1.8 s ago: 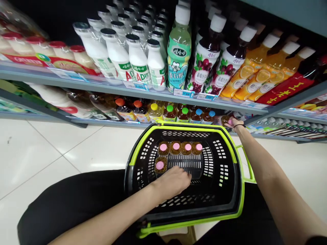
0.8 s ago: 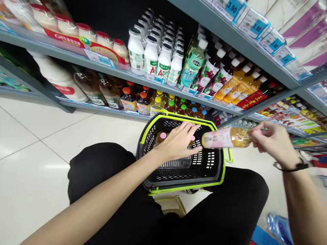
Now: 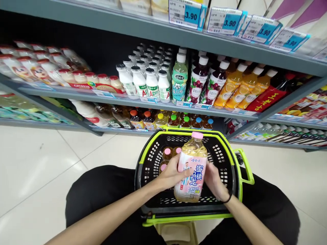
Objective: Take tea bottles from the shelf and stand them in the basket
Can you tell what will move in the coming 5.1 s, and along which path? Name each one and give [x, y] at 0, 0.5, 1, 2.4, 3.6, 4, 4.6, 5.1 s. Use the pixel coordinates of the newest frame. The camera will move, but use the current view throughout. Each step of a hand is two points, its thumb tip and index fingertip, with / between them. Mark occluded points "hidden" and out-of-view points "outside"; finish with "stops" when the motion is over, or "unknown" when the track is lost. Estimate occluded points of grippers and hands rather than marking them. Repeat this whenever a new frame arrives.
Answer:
pink-capped peach oolong tea bottle: [192, 169] [196, 164] [194, 166] [197, 169] [198, 170] [198, 170] [202, 170] [211, 176]
left hand: [195, 173]/[192, 157] [200, 169]/[196, 154] [198, 170]/[196, 155] [200, 181]/[199, 156] [201, 181]/[199, 159] [201, 180]/[199, 159] [199, 172]/[202, 156] [197, 172]/[205, 154]
right hand: [207, 164]/[195, 161] [194, 180]/[194, 170] [191, 182]/[193, 170] [192, 188]/[192, 171] [192, 189]/[192, 170] [192, 188]/[193, 171] [201, 184]/[195, 176] [221, 166]/[199, 174]

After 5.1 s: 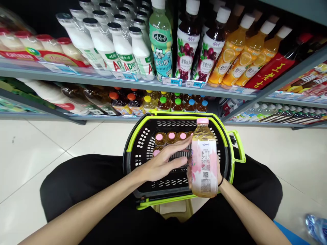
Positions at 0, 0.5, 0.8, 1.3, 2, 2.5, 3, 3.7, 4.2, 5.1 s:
pink-capped peach oolong tea bottle: [204, 161] [187, 151] [180, 152] [182, 148] [178, 153] [181, 151] [180, 148] [184, 148] [187, 147] [184, 153]
left hand: [187, 160]/[196, 139] [186, 142]/[187, 137] [181, 134]/[183, 139] [177, 129]/[185, 134] [174, 127]/[181, 130] [173, 123]/[182, 126] [172, 122]/[177, 125] [172, 122]/[178, 120] [177, 126]/[180, 125] [181, 138]/[181, 132]
right hand: [214, 150]/[191, 159] [203, 151]/[184, 150] [199, 152]/[183, 154] [194, 148]/[174, 155] [197, 151]/[181, 157] [197, 157]/[181, 158] [185, 170]/[188, 158] [197, 163]/[190, 162] [204, 155]/[191, 156] [200, 152]/[192, 161]

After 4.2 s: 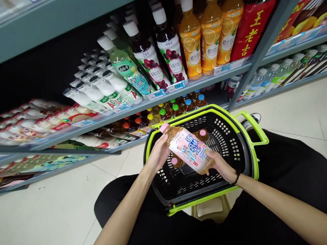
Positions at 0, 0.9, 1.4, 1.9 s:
pink-capped peach oolong tea bottle: [188, 148] [190, 154] [192, 154] [194, 156]
left hand: [169, 133]/[175, 130] [178, 142]/[181, 135] [190, 145]/[186, 146] [193, 151]/[188, 153]
right hand: [205, 151]/[198, 155] [209, 147]/[204, 159] unknown

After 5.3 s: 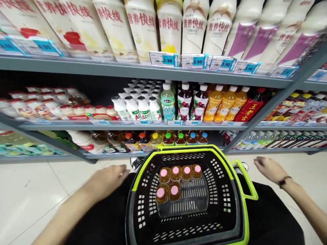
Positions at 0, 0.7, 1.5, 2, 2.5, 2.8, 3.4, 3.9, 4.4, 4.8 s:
blue-capped jasmine tea bottle: [203, 139] [203, 139] [220, 140] [274, 156] [242, 229] [204, 186] [184, 173] [184, 177] stops
left hand: [125, 170]/[120, 177] [160, 194]/[161, 195] [158, 190]/[158, 197] [166, 188]/[165, 192] outside/[227, 192] [213, 201]/[203, 165] [186, 170]/[182, 163] [189, 176]/[185, 166] [191, 174]/[188, 169] [190, 173]/[187, 168]
right hand: [254, 161]/[257, 168] [202, 137]/[205, 138] [224, 137]/[230, 137] [280, 148]/[298, 149] [247, 199]/[267, 207] [221, 159]/[217, 153] [186, 190]/[185, 182] [185, 194]/[183, 185] [187, 191]/[185, 185] [187, 190]/[184, 184]

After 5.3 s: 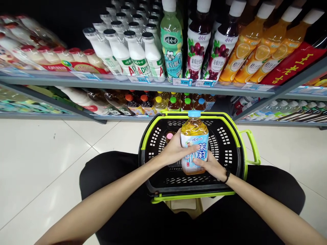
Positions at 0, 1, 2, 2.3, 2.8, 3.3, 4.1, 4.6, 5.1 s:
blue-capped jasmine tea bottle: [194, 144] [195, 145] [195, 146] [195, 145] [195, 145] [196, 145] [195, 144] [212, 153] [203, 148]
left hand: [200, 148]/[195, 132] [201, 150]/[195, 134] [201, 153]/[194, 135] [200, 153]/[195, 135] [201, 152]/[195, 134] [202, 154]/[195, 134] [201, 151]/[193, 132] [201, 169]/[208, 140] [197, 166]/[206, 143]
right hand: [192, 160]/[190, 151] [193, 163]/[189, 151] [193, 163]/[188, 153] [193, 163]/[189, 152] [193, 164]/[190, 153] [193, 164]/[189, 152] [193, 162]/[192, 148] [224, 148]/[194, 141] unknown

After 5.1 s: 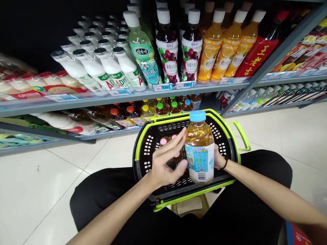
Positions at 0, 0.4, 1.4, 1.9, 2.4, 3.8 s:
blue-capped jasmine tea bottle: [192, 145] [184, 142] [177, 146] [177, 142] [182, 142] [191, 147]
left hand: [187, 161]/[189, 138] [184, 142]/[182, 129] [155, 132]/[181, 128] [175, 144]/[171, 127] [170, 164]/[163, 115] [196, 155]/[192, 135]

